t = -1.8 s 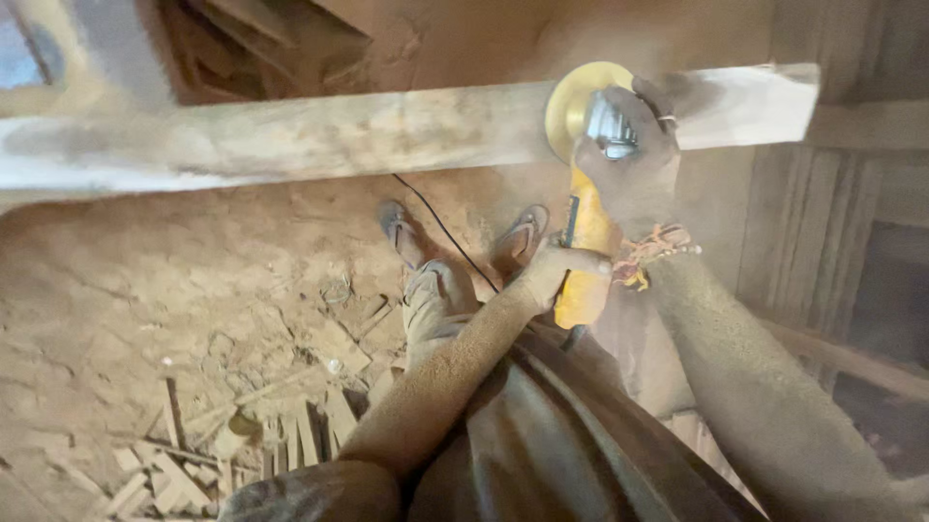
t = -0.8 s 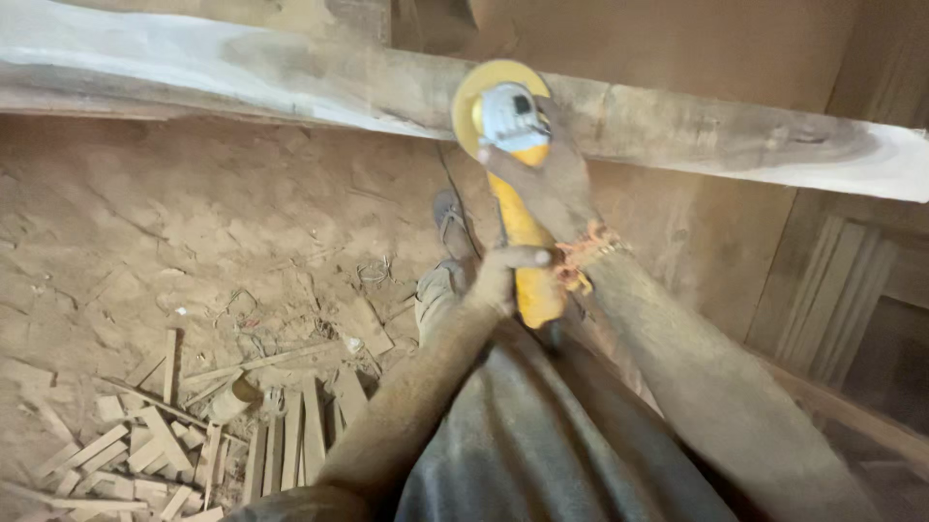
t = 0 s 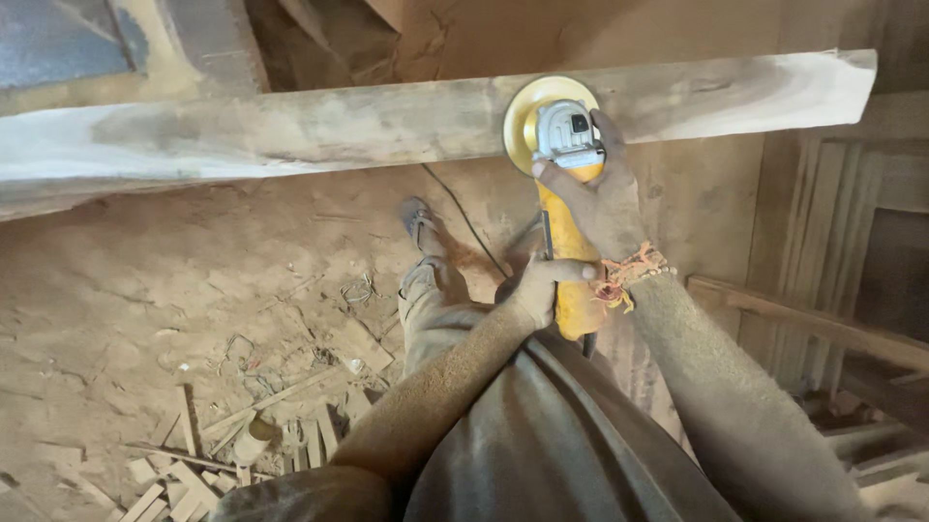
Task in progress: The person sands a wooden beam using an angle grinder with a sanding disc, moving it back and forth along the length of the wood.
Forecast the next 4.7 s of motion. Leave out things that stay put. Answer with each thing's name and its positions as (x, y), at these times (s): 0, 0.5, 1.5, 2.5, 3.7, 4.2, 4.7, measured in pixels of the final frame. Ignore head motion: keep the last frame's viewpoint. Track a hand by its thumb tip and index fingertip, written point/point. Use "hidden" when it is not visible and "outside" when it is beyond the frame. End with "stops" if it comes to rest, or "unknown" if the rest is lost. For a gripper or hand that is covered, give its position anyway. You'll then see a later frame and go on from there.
yellow angle grinder with sanding disc: (569, 206) (592, 210) (737, 182) (454, 189) (352, 120) (148, 136) (260, 161)
left hand: (586, 272)/(591, 258) (612, 275)/(615, 263) (742, 241)/(743, 235) (490, 238)/(500, 219) (401, 164)/(413, 152) (202, 174)/(229, 156) (306, 210)/(325, 198)
right hand: (540, 168)/(594, 114) (567, 172)/(620, 116) (741, 121)/(788, 69) (409, 138)/(416, 81) (294, 70)/(288, 14) (65, 86)/(59, 17) (188, 107)/(189, 50)

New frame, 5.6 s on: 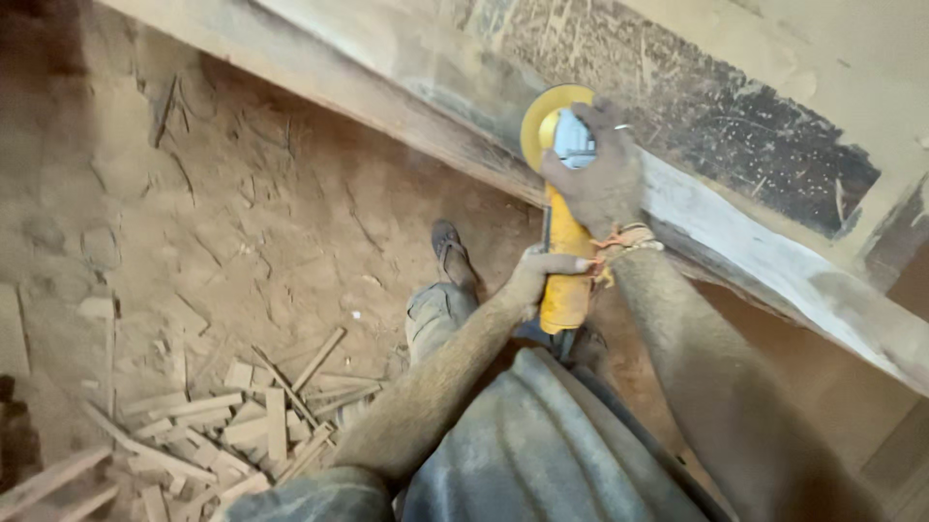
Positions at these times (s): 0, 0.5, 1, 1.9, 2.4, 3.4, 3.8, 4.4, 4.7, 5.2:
yellow angle grinder with sanding disc: (566, 210) (466, 172) (586, 234) (822, 348) (781, 338) (504, 218) (476, 211) (605, 272) (662, 290) (600, 236)
left hand: (582, 264)/(592, 252) (478, 229)/(498, 215) (590, 286)/(602, 279) (818, 406)/(810, 397) (770, 390)/(764, 378) (512, 280)/(521, 265) (487, 267)/(499, 250) (602, 332)/(610, 318) (656, 346)/(661, 332) (603, 296)/(614, 281)
right hand: (551, 156)/(580, 108) (437, 126)/(499, 77) (572, 188)/(631, 148) (854, 313)/(894, 298) (810, 295)/(853, 274) (486, 164)/(521, 117) (451, 151)/(484, 98) (607, 227)/(645, 192) (677, 244)/(714, 218) (606, 183)/(642, 148)

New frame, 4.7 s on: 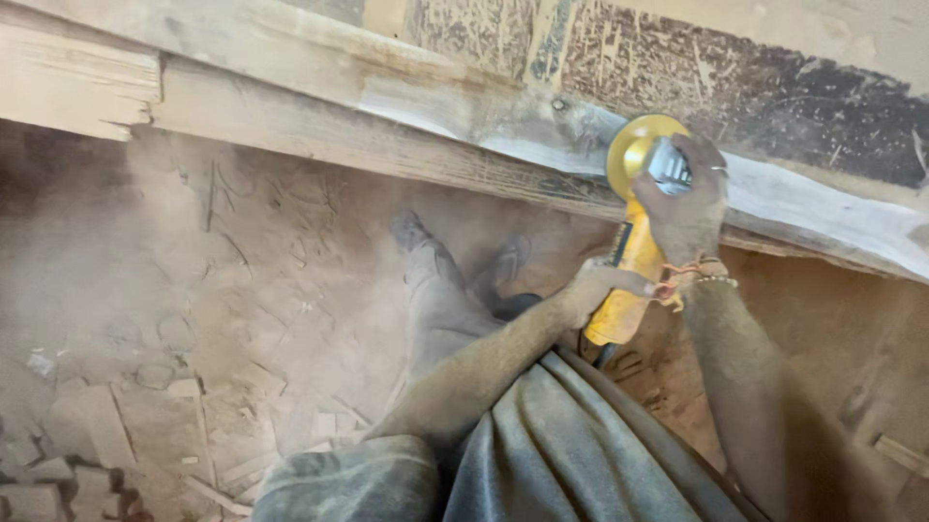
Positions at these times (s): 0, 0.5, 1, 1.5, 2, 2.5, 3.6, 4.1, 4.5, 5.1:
yellow angle grinder with sanding disc: (639, 229) (554, 188) (397, 168) (428, 193) (596, 216) (605, 229) (496, 204) (662, 243) (508, 230) (327, 210)
left hand: (646, 288)/(654, 274) (573, 247)/(586, 231) (426, 225)/(442, 212) (452, 253)/(464, 241) (605, 276)/(610, 270) (604, 287)/(609, 277) (514, 263)/(527, 246) (656, 301)/(654, 298) (521, 292)/(533, 277) (356, 275)/(376, 242)
right hand: (639, 176)/(671, 139) (543, 132)/(570, 88) (355, 117)/(380, 60) (393, 140)/(415, 85) (589, 161)/(622, 119) (596, 178)/(648, 144) (469, 155)/(526, 115) (667, 190)/(716, 167) (488, 191)/(525, 143) (413, 195)/(438, 113)

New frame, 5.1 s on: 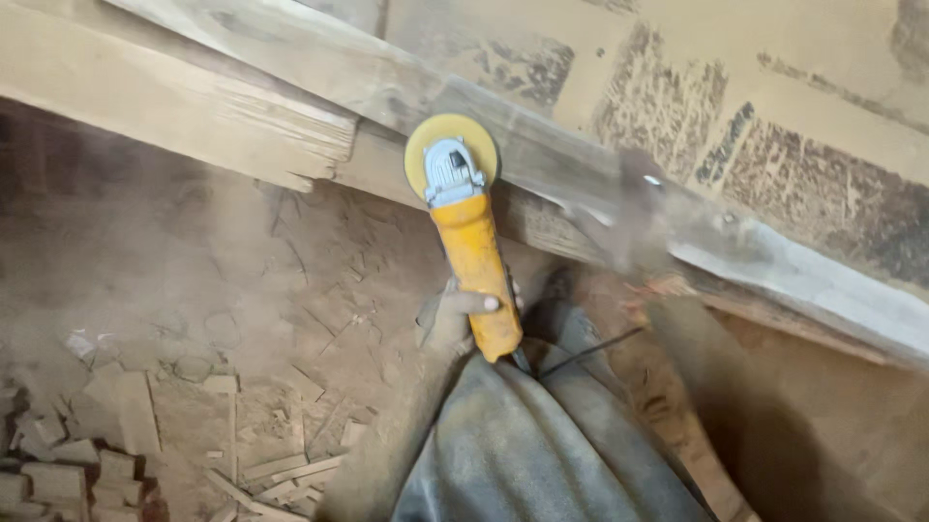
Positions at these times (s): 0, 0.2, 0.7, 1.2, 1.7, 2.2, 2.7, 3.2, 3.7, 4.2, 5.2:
yellow angle grinder with sanding disc: (466, 235) (455, 240) (427, 275) (472, 248) (562, 204) (668, 222) (565, 184) (408, 147) (431, 166) (521, 198) (759, 291)
long wooden beam: (566, 167) (597, 178) (588, 176) (673, 200) (669, 202) (691, 217) stops
left hand: (490, 304)/(505, 272) (491, 314)/(499, 275) (500, 338)/(487, 285) (545, 317)/(542, 272) (595, 274)/(594, 246) (664, 291)/(672, 269) (582, 250)/(587, 226) (456, 199)/(460, 185) (473, 225)/(478, 213) (545, 257)/(550, 247) (759, 350)/(760, 337)
right hand: (548, 231)/(593, 157) (628, 247)/(665, 167) (608, 221)/(626, 143) (739, 272)/(759, 196) (713, 241)/(769, 182) (655, 175)/(712, 129) (544, 128)/(572, 80) (354, 101)/(356, 38) (379, 113)/(390, 55) (490, 146)/(515, 93) (761, 237)/(803, 204)

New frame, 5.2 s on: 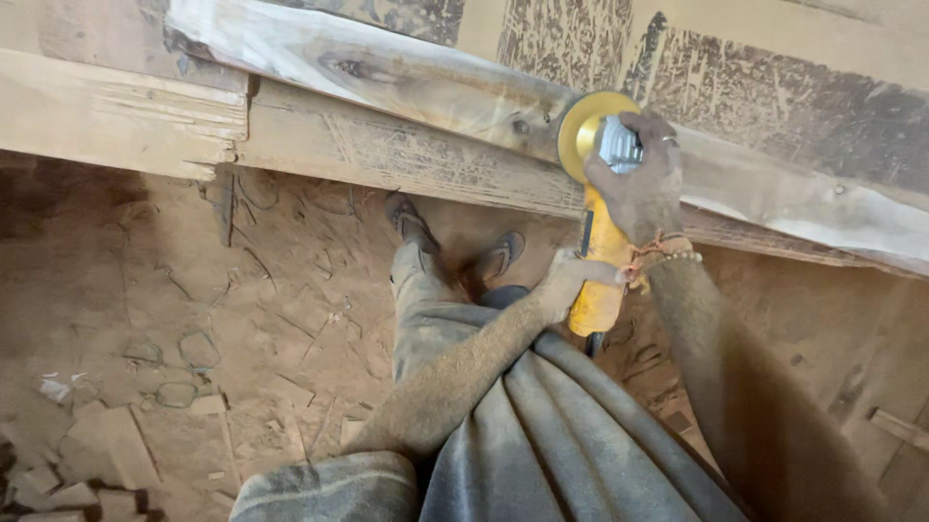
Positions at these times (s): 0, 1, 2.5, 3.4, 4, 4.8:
yellow angle grinder with sanding disc: (605, 215) (287, 158) (402, 200) (604, 233) (485, 218) (539, 223)
left hand: (617, 274)/(622, 261) (350, 206)/(358, 190) (436, 262)/(442, 252) (599, 296)/(600, 286) (491, 290)/(501, 271) (536, 284)/(540, 269)
right hand: (591, 157)/(623, 116) (214, 122)/(206, 60) (364, 145)/(382, 97) (610, 180)/(650, 149) (471, 168)/(507, 131) (539, 164)/(575, 131)

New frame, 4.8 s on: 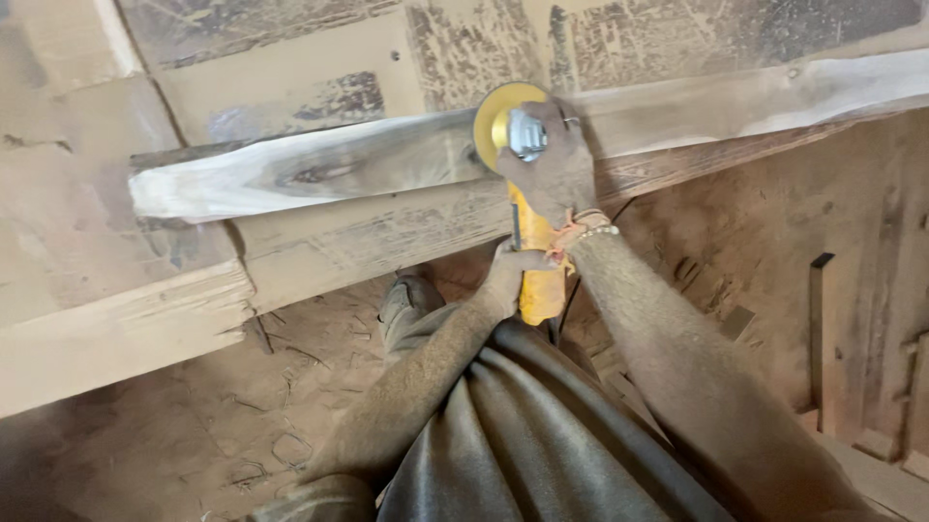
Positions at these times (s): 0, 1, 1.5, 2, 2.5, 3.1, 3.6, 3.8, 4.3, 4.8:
yellow angle grinder with sanding disc: (530, 203) (724, 204) (783, 272) (780, 298) (732, 282) (737, 289) (755, 298) (779, 306) (764, 302) (753, 305)
long wooden beam: (617, 120) (617, 120) (617, 120) (567, 116) (550, 105) (547, 114) (584, 130) (603, 145) (574, 108) (567, 109)
left hand: (552, 260)/(553, 244) (706, 278)/(702, 263) (549, 279)/(542, 180) (276, 177)/(286, 76) (239, 159)/(265, 74) (180, 188)/(208, 157) (279, 280)/(296, 223) (301, 295)/(311, 236) (282, 214)/(275, 160) (279, 194)/(263, 151)
right hand: (504, 151)/(526, 106) (727, 182)/(761, 159) (744, 279)/(745, 263) (742, 293)/(743, 277) (703, 276)/(700, 264) (715, 279)/(714, 268) (735, 293)/(731, 284) (762, 293)/(759, 284) (744, 292)/(738, 281) (729, 297)/(728, 291)

